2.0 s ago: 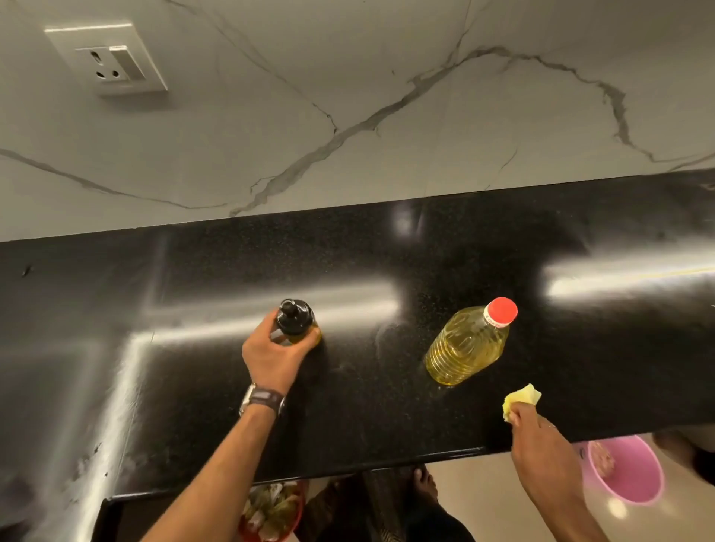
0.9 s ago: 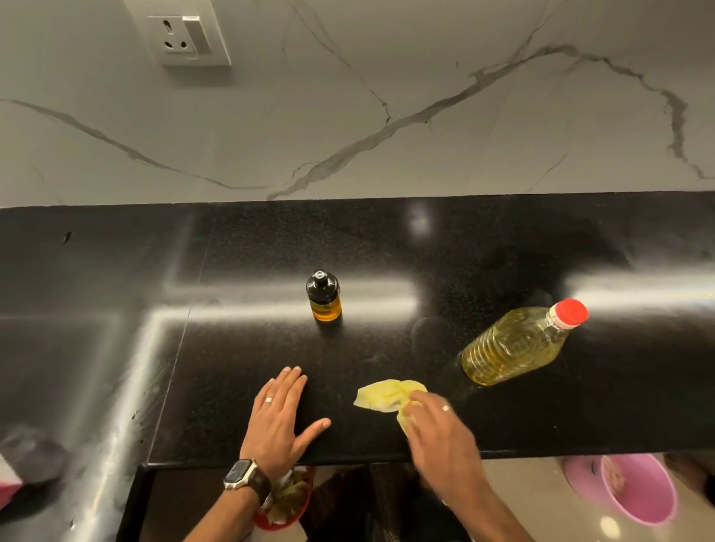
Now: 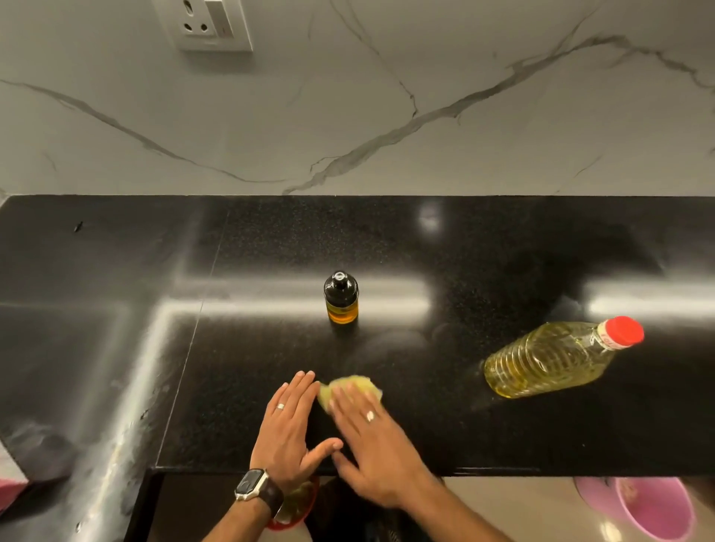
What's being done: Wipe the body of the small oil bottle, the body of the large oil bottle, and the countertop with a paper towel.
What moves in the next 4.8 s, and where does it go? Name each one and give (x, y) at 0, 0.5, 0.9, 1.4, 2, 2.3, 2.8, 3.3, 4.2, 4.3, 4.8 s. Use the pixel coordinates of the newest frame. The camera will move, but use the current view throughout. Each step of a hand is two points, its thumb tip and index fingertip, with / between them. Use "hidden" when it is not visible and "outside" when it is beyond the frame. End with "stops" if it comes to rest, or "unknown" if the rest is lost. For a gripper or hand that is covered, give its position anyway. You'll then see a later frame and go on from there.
yellowish paper towel: (350, 391) (376, 396) (436, 294) (329, 369) (337, 422) (339, 423) (260, 349) (324, 427) (643, 411) (637, 374) (555, 428)
left hand: (341, 433)/(319, 383) (343, 436)/(320, 384) (346, 437)/(319, 385) (321, 430)/(298, 380) (295, 421)/(259, 382) (297, 425)/(262, 382) (288, 422)/(251, 384) (283, 419)/(243, 387) (300, 419)/(266, 385) (303, 420)/(267, 385) (359, 341)/(308, 305)
right hand: (342, 459)/(341, 402) (372, 457)/(367, 403) (405, 316)/(431, 290) (311, 417)/(305, 371) (338, 473)/(342, 410) (327, 501)/(325, 430) (252, 386)/(243, 351) (313, 486)/(308, 431) (611, 423)/(626, 399) (609, 385)/(626, 367) (523, 454)/(535, 423)

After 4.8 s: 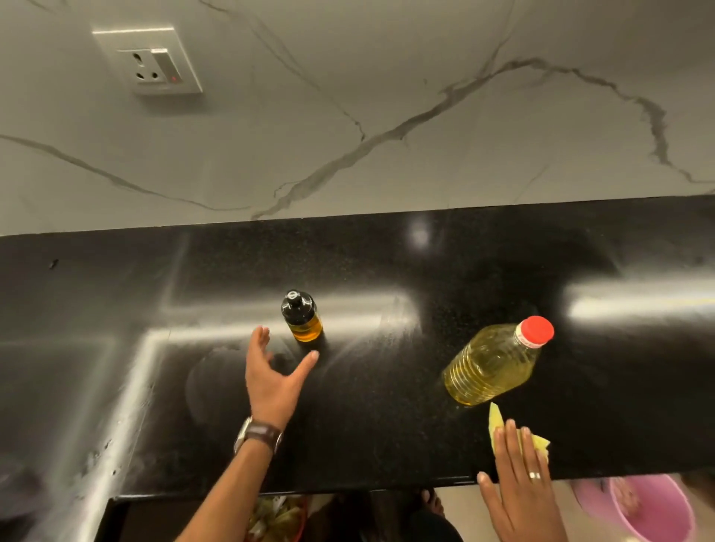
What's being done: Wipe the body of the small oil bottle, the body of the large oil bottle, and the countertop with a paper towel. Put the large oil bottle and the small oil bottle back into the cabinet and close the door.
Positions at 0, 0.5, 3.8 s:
small oil bottle with black cap: (302, 316) (305, 324) (339, 395)
yellowish paper towel: (513, 432) (512, 432) (38, 533)
left hand: (317, 357)/(268, 325) (325, 333)/(298, 307) (337, 445)/(294, 395)
right hand: (484, 461)/(498, 429) (483, 461)/(500, 427) (428, 479)/(438, 456)

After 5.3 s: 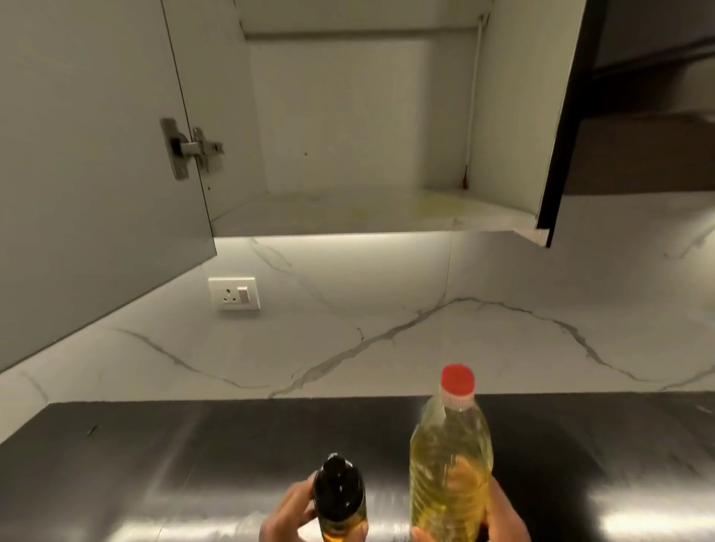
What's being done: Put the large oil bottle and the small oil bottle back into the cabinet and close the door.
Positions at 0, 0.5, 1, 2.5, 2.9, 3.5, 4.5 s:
small oil bottle with black cap: hidden (329, 239) (312, 147) (319, 165) (319, 165) hidden hidden
large oil bottle with red cap: hidden (522, 109) (460, 91) (462, 98) (462, 98) hidden hidden
cabinet door: (89, 168) (89, 168) (89, 168) hidden hidden (289, 5) (376, 16)

